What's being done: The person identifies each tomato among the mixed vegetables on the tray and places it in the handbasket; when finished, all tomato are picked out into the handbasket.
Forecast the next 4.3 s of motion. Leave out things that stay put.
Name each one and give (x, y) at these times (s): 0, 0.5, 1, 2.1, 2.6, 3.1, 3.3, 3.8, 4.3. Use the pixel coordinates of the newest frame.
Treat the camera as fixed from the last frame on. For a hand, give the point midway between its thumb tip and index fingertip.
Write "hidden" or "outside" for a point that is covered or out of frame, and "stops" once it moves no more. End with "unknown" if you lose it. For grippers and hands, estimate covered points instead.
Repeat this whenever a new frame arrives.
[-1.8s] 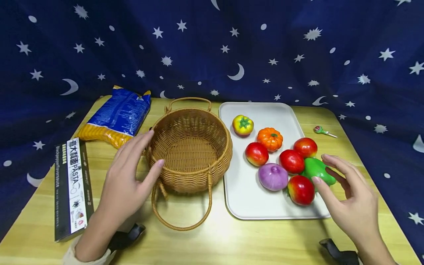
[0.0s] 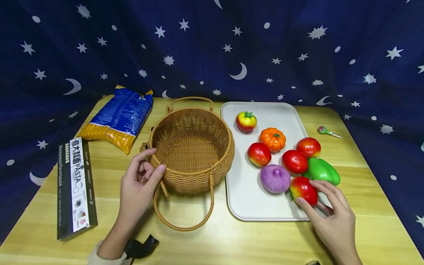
red and yellow tomato: (303, 191) (308, 190) (298, 180) (236, 133) (206, 122) (188, 127) (178, 135) (186, 139) (181, 138)
right hand: (311, 194) (318, 194) (310, 184) (246, 127) (209, 114) (185, 121) (175, 132) (180, 136) (175, 135)

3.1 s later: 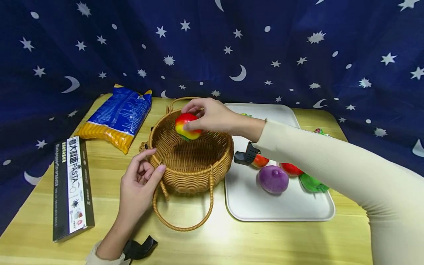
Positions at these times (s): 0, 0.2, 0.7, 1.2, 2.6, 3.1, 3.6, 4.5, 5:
red and yellow tomato: (189, 127) (179, 135) (187, 139) (181, 138) (181, 152) stops
right hand: (186, 121) (176, 132) (181, 136) (176, 135) (182, 116) (234, 117) (306, 131) (327, 142) (321, 145)

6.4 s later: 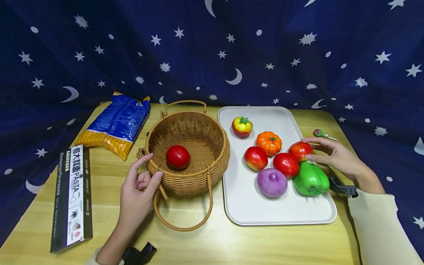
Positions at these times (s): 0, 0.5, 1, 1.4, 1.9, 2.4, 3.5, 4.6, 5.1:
orange-red tomato: (301, 152) (308, 148) (315, 139) (301, 137) (260, 148) (233, 143) (183, 133) (179, 143) (180, 142)
right hand: (312, 150) (323, 145) (332, 137) (318, 134) (272, 145) (243, 141) (183, 129) (178, 141) (178, 140)

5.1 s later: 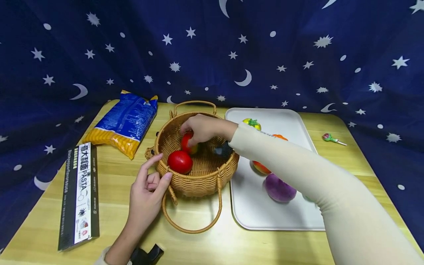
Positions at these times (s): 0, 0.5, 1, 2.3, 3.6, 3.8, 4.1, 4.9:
orange-red tomato: (189, 143) (210, 150) stops
deep red tomato: (300, 172) (300, 172) (300, 172) (300, 172) (301, 172) (301, 172) (303, 167) (292, 154)
right hand: (187, 141) (177, 127) (237, 109) (307, 156) (301, 169) (301, 168) (305, 164) (296, 152)

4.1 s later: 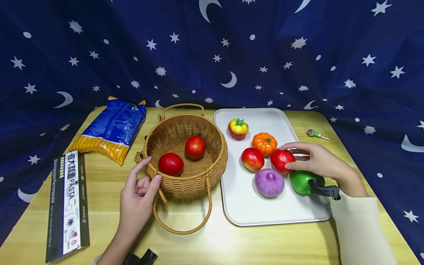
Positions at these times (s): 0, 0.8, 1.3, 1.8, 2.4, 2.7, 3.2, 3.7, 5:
deep red tomato: (282, 160) (268, 147) (246, 140) (219, 137) (193, 138) (185, 142) (174, 142) (176, 146) (178, 147)
right hand: (289, 159) (279, 147) (256, 141) (222, 138) (191, 138) (181, 143) (170, 142) (173, 146) (242, 115)

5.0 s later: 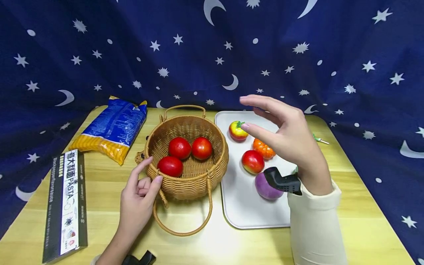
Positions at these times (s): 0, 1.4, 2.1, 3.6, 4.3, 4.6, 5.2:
red tomato with yellow patch: (252, 162) (252, 162) (254, 161) (216, 127) (183, 142) (189, 155) (192, 163)
right hand: (246, 117) (254, 159) (252, 163) (217, 128) (180, 146) (185, 160) (192, 170)

